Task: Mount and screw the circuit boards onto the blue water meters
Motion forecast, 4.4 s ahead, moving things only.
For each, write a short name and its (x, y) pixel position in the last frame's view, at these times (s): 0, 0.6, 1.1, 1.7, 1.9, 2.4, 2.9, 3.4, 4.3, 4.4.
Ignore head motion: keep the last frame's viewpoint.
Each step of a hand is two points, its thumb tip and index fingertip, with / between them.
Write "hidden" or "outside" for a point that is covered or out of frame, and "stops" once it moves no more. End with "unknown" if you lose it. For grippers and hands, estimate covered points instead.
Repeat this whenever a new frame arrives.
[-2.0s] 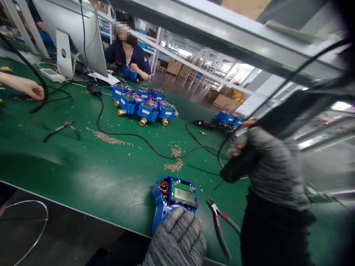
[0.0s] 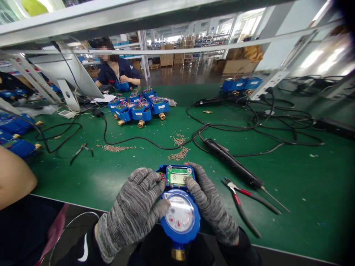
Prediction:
left hand: (165, 198)/(165, 183) (163, 202)/(167, 195) (155, 188)/(160, 179) (157, 197)/(167, 189) (156, 194)/(166, 188) (158, 192)/(164, 188) (156, 192)/(163, 178) (157, 194)/(165, 184) (156, 195)/(164, 188) (157, 195)/(164, 188)

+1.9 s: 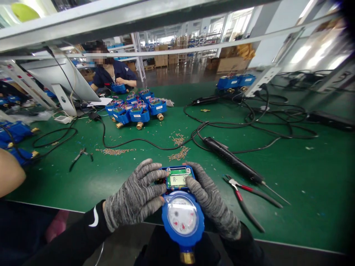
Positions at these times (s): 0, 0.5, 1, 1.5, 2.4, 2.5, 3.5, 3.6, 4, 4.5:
left hand: (159, 197)/(169, 190) (161, 194)/(167, 189) (159, 194)/(165, 180) (160, 196)/(167, 186) (160, 197)/(167, 190) (160, 197)/(167, 190) (161, 192)/(167, 189) (161, 192)/(169, 189) (162, 191)/(164, 188) (163, 194)/(170, 191)

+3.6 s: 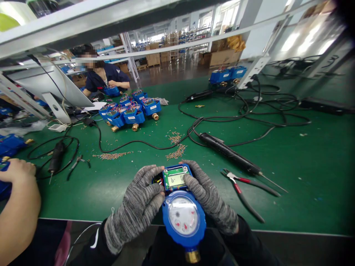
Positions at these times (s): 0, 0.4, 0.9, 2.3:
left hand: (158, 194)/(166, 190) (158, 193)/(160, 190) (160, 195)/(166, 192) (164, 225)/(144, 192)
right hand: (185, 175)/(182, 166) (185, 175)/(182, 166) (186, 174)/(182, 165) (200, 200)/(196, 175)

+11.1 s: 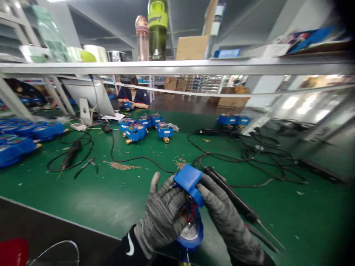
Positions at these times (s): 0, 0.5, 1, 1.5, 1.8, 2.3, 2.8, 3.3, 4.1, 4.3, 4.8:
LCD circuit board in blue holder: (189, 182) (191, 178) (189, 179) (191, 182) (190, 178) (189, 174) (189, 176) (179, 172) (196, 182) stops
left hand: (191, 208)/(194, 193) (190, 204)/(190, 195) (184, 206)/(183, 205) (176, 194)/(175, 183) (185, 184)/(186, 182) (185, 182)/(183, 178) (186, 187)/(184, 182) (178, 174)/(176, 173) (196, 195)/(190, 181) (192, 191)/(183, 175) (182, 190)/(180, 177)
right hand: (202, 185)/(193, 174) (199, 185)/(191, 179) (199, 188)/(194, 183) (200, 188)/(194, 183) (201, 188)/(192, 178) (195, 191)/(188, 184) (200, 196)/(195, 191) (205, 193)/(208, 208) (201, 186)/(204, 207) (202, 187)/(202, 203) (202, 188)/(201, 202)

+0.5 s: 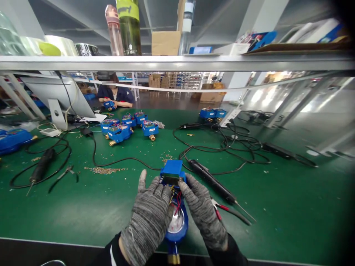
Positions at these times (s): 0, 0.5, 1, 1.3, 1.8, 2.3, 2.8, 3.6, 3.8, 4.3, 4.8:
LCD circuit board in blue holder: (172, 174) (171, 175) (173, 177) (171, 174) (170, 169) (169, 172) (160, 170) (176, 177) (178, 176) (179, 176) (181, 177)
left hand: (173, 199)/(173, 190) (167, 202)/(166, 201) (158, 192)/(156, 181) (167, 181)/(168, 178) (166, 179)/(165, 175) (167, 183)/(167, 178) (159, 172)/(159, 170) (176, 190)/(172, 177) (173, 186)/(165, 172) (165, 186)/(163, 174) (175, 192)/(173, 186)
right hand: (180, 179)/(173, 174) (180, 182)/(176, 177) (180, 182)/(176, 177) (181, 182)/(174, 173) (175, 186)/(169, 180) (179, 190)/(175, 186) (185, 186)/(189, 199) (182, 180)/(186, 199) (182, 180)/(184, 196) (182, 181)/(183, 195) (187, 181)/(189, 205)

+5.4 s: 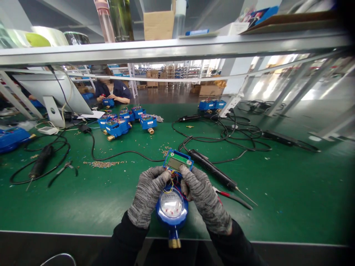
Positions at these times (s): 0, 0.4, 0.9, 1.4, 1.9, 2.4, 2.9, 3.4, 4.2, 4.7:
left hand: (173, 173)/(170, 172) (171, 171)/(168, 172) (165, 175)/(165, 171) (169, 172)/(167, 171) (170, 170)/(168, 172) (168, 171)/(167, 172) (171, 172)/(170, 175) (166, 175)/(166, 172) (173, 176)/(171, 180) (175, 176)/(172, 178)
right hand: (181, 166)/(185, 185) (179, 169)/(173, 173) unknown

